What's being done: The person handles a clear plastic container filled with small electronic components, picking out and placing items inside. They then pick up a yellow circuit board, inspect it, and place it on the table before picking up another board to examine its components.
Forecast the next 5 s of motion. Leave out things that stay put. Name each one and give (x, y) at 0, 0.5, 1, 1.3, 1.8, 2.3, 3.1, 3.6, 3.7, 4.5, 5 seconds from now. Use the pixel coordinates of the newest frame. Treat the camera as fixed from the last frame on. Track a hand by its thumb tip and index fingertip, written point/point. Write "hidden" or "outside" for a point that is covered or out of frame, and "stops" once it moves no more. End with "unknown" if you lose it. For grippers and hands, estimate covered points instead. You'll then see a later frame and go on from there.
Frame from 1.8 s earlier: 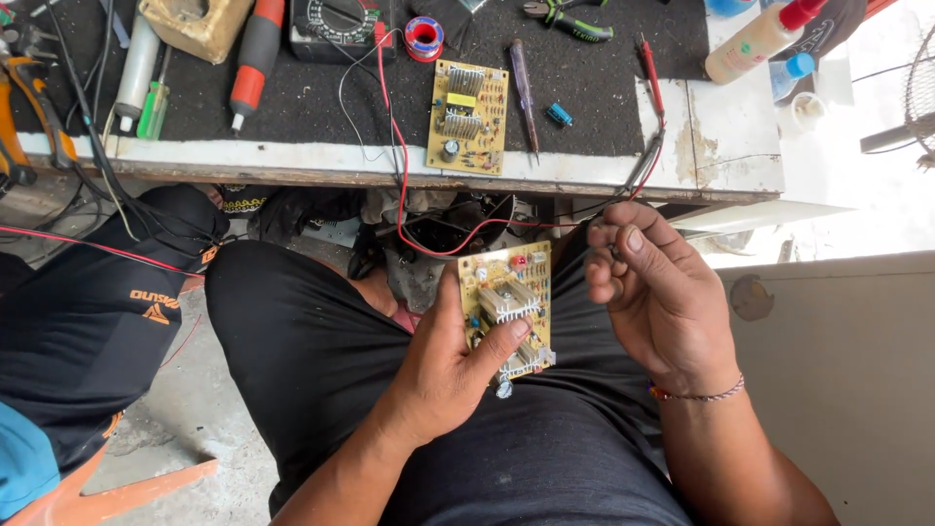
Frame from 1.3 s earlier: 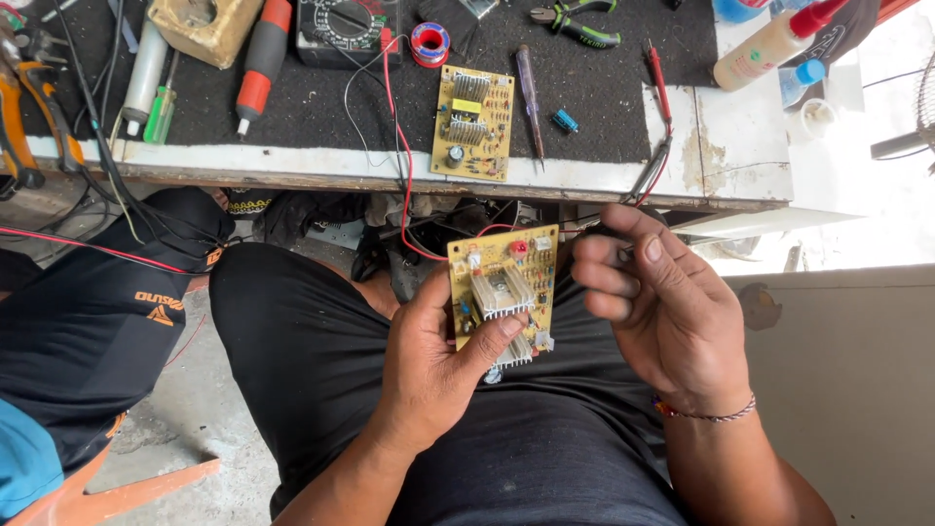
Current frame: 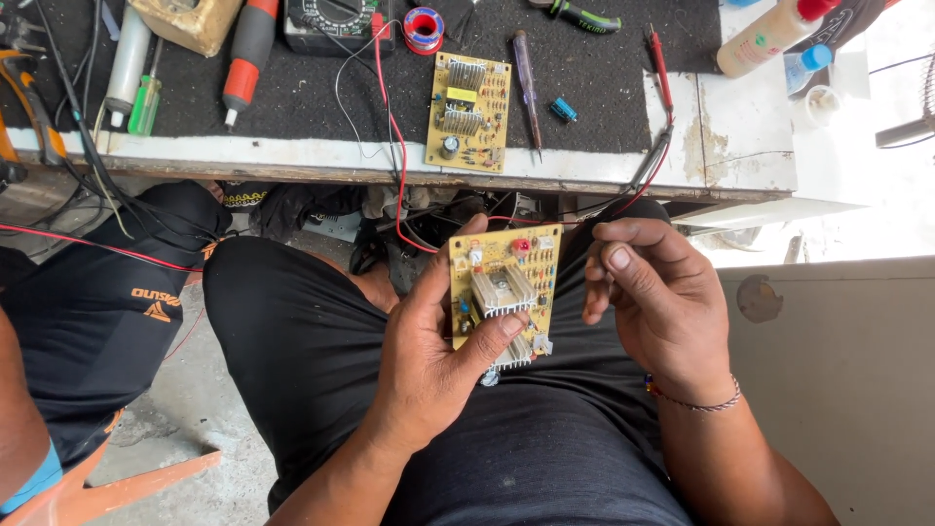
yellow circuit board with red connector: (505, 298) (507, 303) (507, 305) (509, 303) (508, 302) (608, 179) (637, 91) stops
yellow circuit board with white connectors and green underside: (469, 113) (469, 113) (469, 113) (469, 113) (469, 113) (469, 113) (473, 108) (475, 111) (481, 100) (534, 257) (520, 303)
left hand: (517, 316)/(482, 220) (520, 317)/(487, 228) (506, 311)/(495, 235) (499, 307)/(498, 235) (496, 302)/(504, 242) (501, 305)/(487, 223) (459, 133)/(457, 99) (458, 127)/(464, 110) (457, 124)/(465, 108) (506, 320)/(519, 299) (532, 338)/(523, 286)
right hand: (615, 255)/(602, 237) (568, 279)/(560, 259) (563, 276)/(559, 261) (562, 276)/(559, 260) (562, 272)/(556, 260) (656, 182)/(651, 167) (665, 82)/(680, 81) (671, 86)/(691, 75) (669, 85)/(692, 72) (573, 239)/(565, 231) (565, 283)/(552, 271)

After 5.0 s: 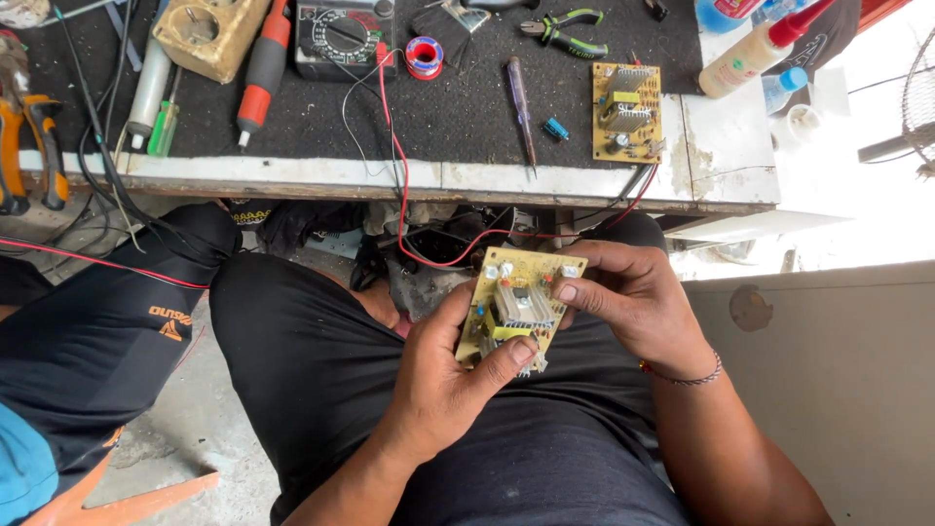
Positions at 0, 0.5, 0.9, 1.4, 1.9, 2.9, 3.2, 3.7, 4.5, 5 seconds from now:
yellow circuit board with white connectors and green underside: (517, 310) (489, 302) (495, 302) (499, 309) (502, 313) stops
small black capacitor: hidden (581, 247) (567, 261) (557, 271) (554, 275) (531, 282) stops
left hand: (529, 343)/(520, 294) (508, 329)/(489, 293) (510, 330)/(493, 291) (521, 335)/(496, 289) (525, 341)/(498, 293) (527, 340)/(494, 290) (528, 341)/(495, 289) stops
right hand: (559, 291)/(548, 280) (585, 268)/(590, 241) (581, 275)/(567, 245) (570, 295)/(571, 263) (568, 293)/(566, 269) (541, 297)/(546, 285) stops

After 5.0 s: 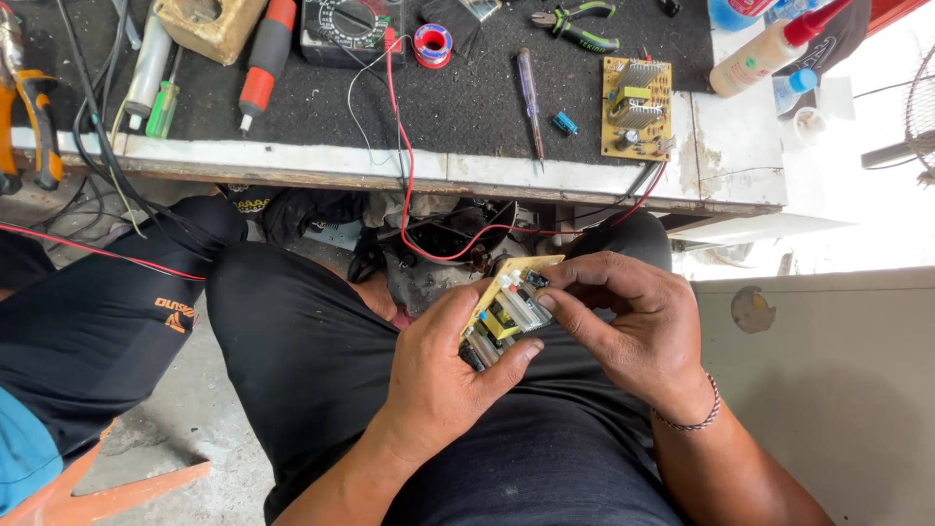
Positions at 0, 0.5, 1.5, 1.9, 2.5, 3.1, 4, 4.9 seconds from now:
small black capacitor: (536, 279) (535, 281) (532, 284) (533, 287) (531, 289) (528, 292) stops
left hand: (536, 344)/(501, 283) (536, 344)/(502, 285) (532, 343)/(503, 285) (534, 342)/(507, 288) (532, 341)/(507, 289) (513, 339)/(505, 286) (509, 332)/(502, 283) (499, 338)/(502, 279)
right hand: (546, 294)/(551, 284) (545, 295)/(550, 283) (540, 299)/(545, 284) (540, 307)/(544, 286) (537, 311)/(540, 283) stops

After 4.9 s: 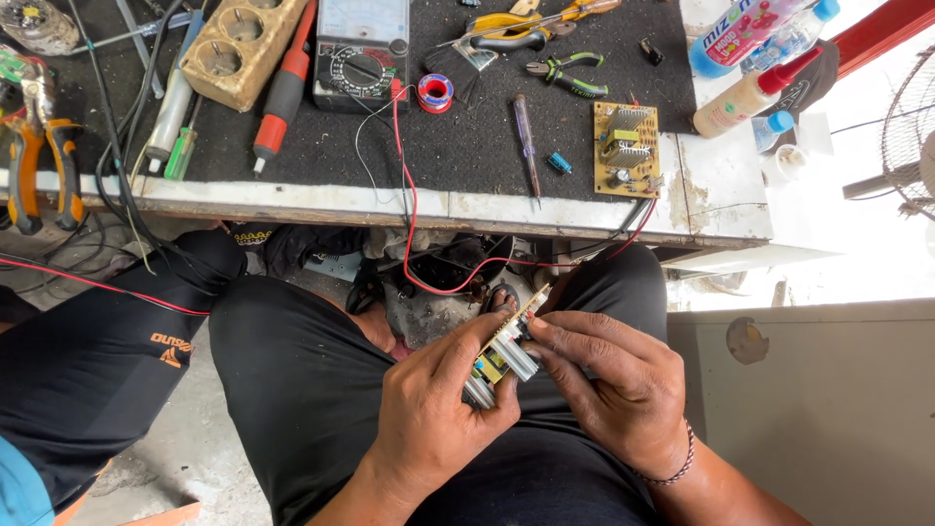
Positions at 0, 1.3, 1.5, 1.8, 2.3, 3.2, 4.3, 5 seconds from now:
yellow circuit board with white connectors and green underside: (503, 348) (501, 349) (499, 355) (504, 368) (507, 392) (506, 364) (499, 364) (496, 378)
small black capacitor: (524, 329) (523, 332) (524, 335) hidden hidden (524, 338) (461, 322) (457, 335)
left hand: (500, 372)/(502, 315) (503, 372)/(504, 316) (502, 373)/(504, 318) (500, 387)/(513, 334) (505, 408)/(517, 357) (510, 398)/(500, 344) (455, 332)/(474, 304) (453, 348)/(465, 314)
right hand: (536, 352)/(535, 328) (529, 348)/(531, 328) (528, 351)/(549, 292) (528, 375)/(532, 326) (528, 409)/(526, 365) (525, 355)/(523, 321) (531, 363)/(514, 362) (529, 383)/(515, 381)

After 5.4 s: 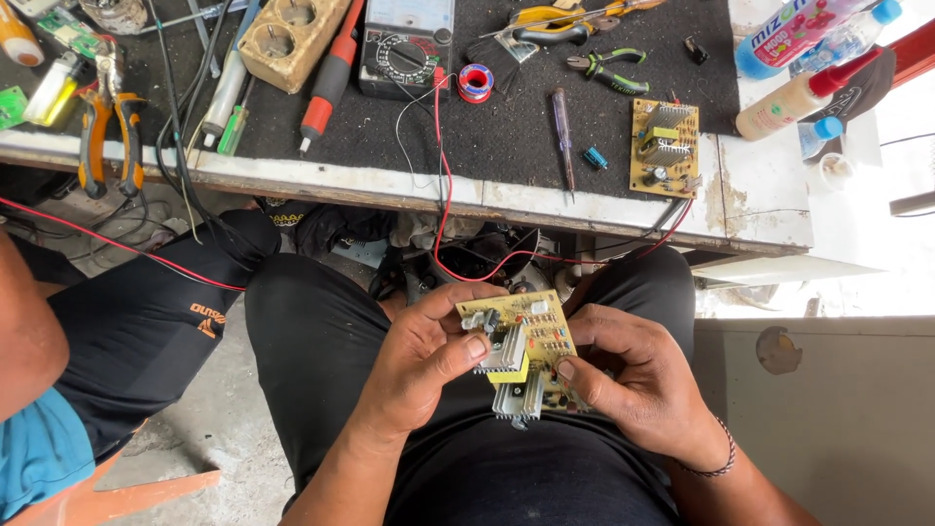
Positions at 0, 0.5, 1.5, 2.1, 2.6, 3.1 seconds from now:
yellow circuit board with white connectors and green underside: (520, 357) (514, 348) (542, 291) (548, 285) (546, 289) (552, 293)
left hand: (481, 341)/(501, 298) (495, 346)/(500, 308) (492, 324)/(500, 298) stops
right hand: (559, 361)/(545, 354) (555, 356)/(535, 343) (591, 325)/(580, 296) (583, 320)/(565, 309) (572, 332)/(552, 316) (556, 347)/(634, 239)

